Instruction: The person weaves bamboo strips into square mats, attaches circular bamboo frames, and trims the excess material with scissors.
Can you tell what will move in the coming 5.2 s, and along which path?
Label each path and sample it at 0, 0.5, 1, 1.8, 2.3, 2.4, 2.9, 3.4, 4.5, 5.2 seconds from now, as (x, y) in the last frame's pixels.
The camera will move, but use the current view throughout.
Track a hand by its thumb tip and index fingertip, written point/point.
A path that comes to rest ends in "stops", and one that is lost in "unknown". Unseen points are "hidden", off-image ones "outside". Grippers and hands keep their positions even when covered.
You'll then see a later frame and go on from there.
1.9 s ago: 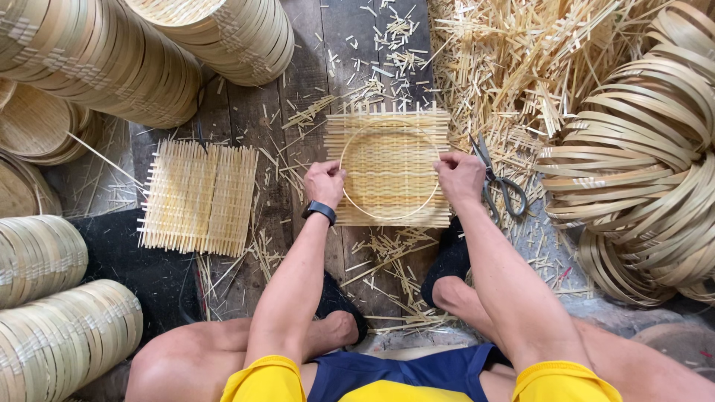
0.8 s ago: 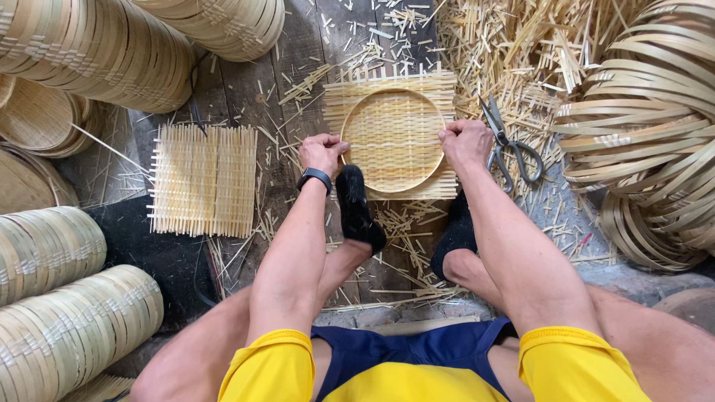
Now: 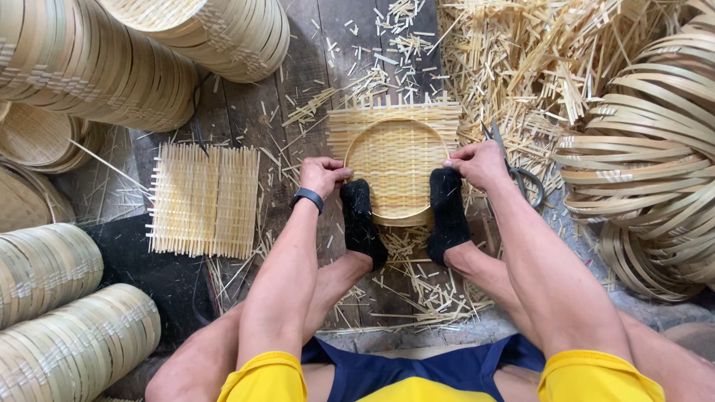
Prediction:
round bamboo hoop: (397, 170) (408, 159) (403, 155) (392, 161) (397, 163) (390, 163) (378, 190) (390, 192) (385, 170) (396, 177)
woven bamboo mat: (394, 160) (406, 151) (404, 148) (393, 159) (397, 164) (390, 163) (378, 190) (390, 192) (386, 168) (396, 176)
round wooden mold with base: hidden hidden hidden hidden hidden hidden (378, 185) (390, 190) (385, 170) (399, 176)
large metal scissors: (509, 171) (509, 171) (509, 171) (509, 171) (509, 171) (509, 171) (509, 171) (497, 181) (501, 182) (457, 174)
left hand: (351, 169)/(346, 164) (395, 112)/(400, 108) (393, 102)/(395, 104) (393, 102)/(389, 116) (401, 120)/(388, 114) (403, 130)/(390, 113) (376, 228)/(387, 215) (433, 232)/(422, 198) (398, 190)/(357, 137) (418, 191)/(385, 144)
right hand: (444, 162)/(450, 157) (374, 203)/(369, 165) (374, 194)/(367, 158) (405, 106)/(414, 127) (430, 106)/(423, 134) (465, 87)/(451, 108) (510, 193)/(519, 201) (506, 216)/(517, 193) (485, 200)/(503, 207) (474, 188)/(484, 181)

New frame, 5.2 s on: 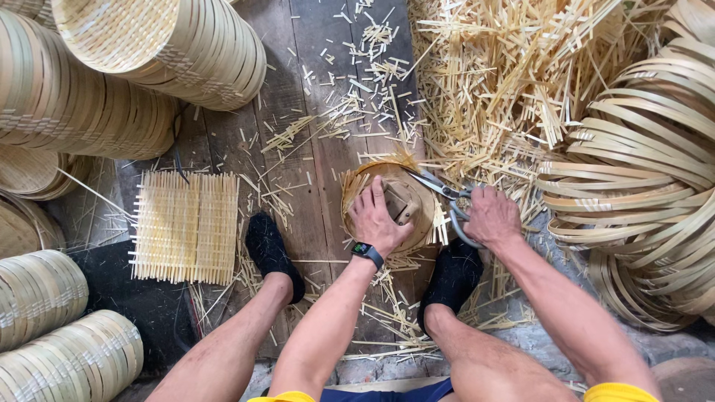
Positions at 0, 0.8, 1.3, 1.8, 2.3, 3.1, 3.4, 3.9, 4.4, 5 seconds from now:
large metal scissors: (454, 198) (450, 182) (455, 188) (457, 191) (462, 183) (440, 181) (443, 180) (447, 182) (440, 184) (439, 186)
left hand: (411, 221)/(376, 175) (406, 234)/(399, 178) (402, 233)/(383, 177) (388, 242)/(399, 185) (412, 227)/(384, 179) (399, 244)/(413, 212) (405, 241)/(418, 220) (411, 227)/(363, 186) (397, 242)/(396, 187) (382, 242)/(407, 199)
right hand: (472, 211)/(482, 205) (475, 185)/(479, 187) (474, 189)/(483, 191) (485, 186)/(488, 191) (470, 195)/(491, 187) (466, 181)/(471, 181) (450, 187)/(476, 177) (455, 199)/(477, 177) (454, 191)/(477, 179) (459, 181)/(470, 180)

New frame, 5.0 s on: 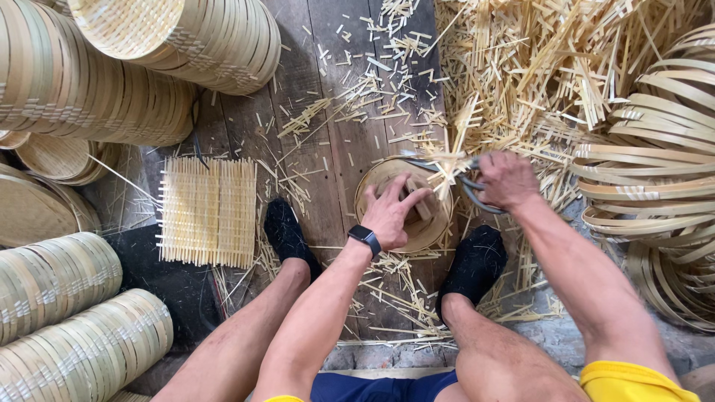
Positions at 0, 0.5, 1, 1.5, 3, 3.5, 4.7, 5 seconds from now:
round bamboo hoop: (403, 205) (403, 204) (405, 207) (413, 213) (404, 214) (401, 200) (348, 171) (329, 159)
woven bamboo mat: (403, 205) (403, 204) (405, 207) (413, 213) (404, 214) (401, 200) (348, 171) (329, 159)
round wooden mold with base: (406, 203) (404, 204) (406, 207) (413, 216) (403, 215) (406, 201) (464, 197) (425, 190)
large metal scissors: (459, 172) (471, 171) (526, 145) (533, 154) stops
left hand: (398, 228)/(425, 184) (426, 225)/(426, 176) (401, 161)/(395, 144) (431, 169)/(423, 163) (387, 250)/(387, 243) (372, 233)/(368, 211) (300, 160)/(313, 154) (256, 152)/(282, 157)
right hand: (481, 166)/(492, 165) (495, 177)/(501, 180) (503, 180)/(523, 164) (453, 200)/(456, 196) (448, 223)/(450, 224) (448, 212)/(467, 196) (482, 213)/(479, 176) (457, 202)/(449, 167)

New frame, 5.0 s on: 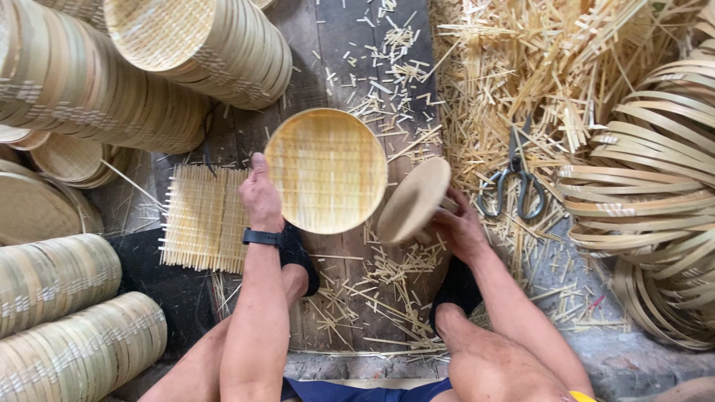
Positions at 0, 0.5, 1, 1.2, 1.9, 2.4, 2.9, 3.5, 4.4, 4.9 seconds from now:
round bamboo hoop: (325, 171) (372, 198) (379, 193) (387, 192) (171, 36) (184, 24) (169, 6) stops
woven bamboo mat: (325, 171) (372, 198) (379, 193) (387, 192) (171, 36) (184, 24) (169, 6) stops
round wooden mold with base: (414, 202) (436, 212) (403, 207) (403, 207) (403, 207) (403, 207) (403, 207) (403, 207) (403, 207) hidden
woven bamboo mat: (208, 219) (208, 219) (208, 219) (208, 219) (208, 219) (208, 219) (208, 219) (218, 210) (298, 189) (401, 208)
left hand: (257, 159)/(281, 165) (318, 164)/(329, 167) (403, 208)/(391, 185) (405, 250)/(412, 228) (194, 75)/(199, 68) (205, 68)/(220, 78) (272, 201)/(242, 175) (272, 243)/(237, 225) (307, 228)/(316, 217) (363, 222)/(335, 200)
right hand: (443, 213)/(438, 183) (458, 223)/(458, 205) (453, 235)/(453, 230) (451, 241)/(452, 239) (460, 253)/(461, 250) (462, 257)/(466, 257) (460, 250)/(463, 250) (466, 247)/(469, 246) (471, 225)/(466, 222) (444, 219)/(449, 204)

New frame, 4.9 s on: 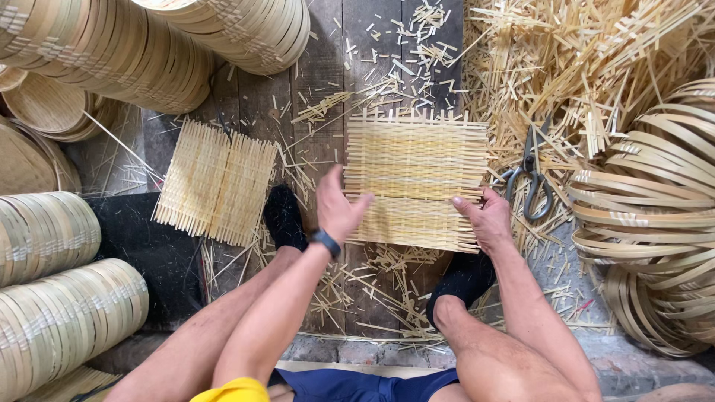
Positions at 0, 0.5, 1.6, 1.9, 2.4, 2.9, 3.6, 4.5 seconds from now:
woven bamboo mat: (416, 182) (405, 182) (405, 171) stops
round bamboo hoop: hidden hidden hidden outside outside (633, 181) (428, 286) (407, 201)
left hand: (369, 195)/(343, 168) (354, 191)/(348, 184) (391, 232)/(413, 194) (398, 230)/(420, 189) (399, 226)/(417, 173) (511, 232)/(528, 209) (361, 164)/(371, 214) (337, 152)/(335, 177)
right hand: (454, 201)/(459, 187) (445, 202)/(453, 197) (522, 204)/(532, 199) outside outside (583, 242)/(603, 225) (383, 220)/(391, 222) (486, 153)/(496, 188)

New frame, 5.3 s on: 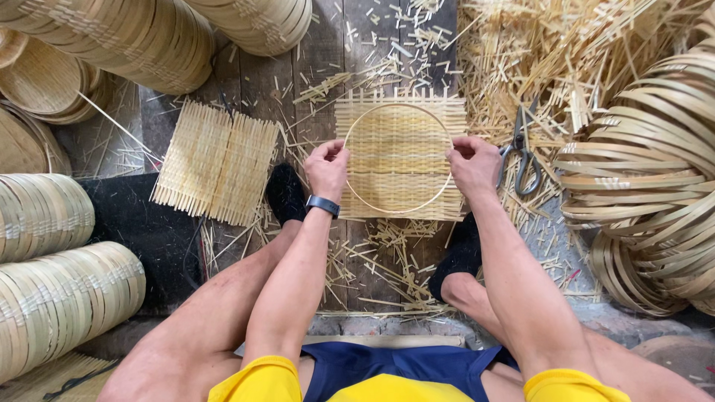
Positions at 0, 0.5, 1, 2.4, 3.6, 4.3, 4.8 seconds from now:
large metal scissors: (518, 147) (518, 147) (518, 147) (518, 147) (518, 147) (513, 150) (513, 185)
woven bamboo mat: (400, 157) (400, 157) (400, 157) (414, 147) (397, 144) (392, 170) (396, 172)
left hand: (347, 149)/(342, 140) (350, 157)/(343, 144) (351, 158)/(344, 150) (403, 106)/(401, 104) (404, 135)/(397, 104) (408, 195)/(382, 141) (412, 195)/(417, 141)
right hand: (449, 153)/(454, 144) (449, 155)/(452, 148) (449, 152)/(454, 147) (387, 166)/(393, 143) (531, 96)/(539, 110) (495, 187)/(525, 177) (494, 196)/(503, 208)

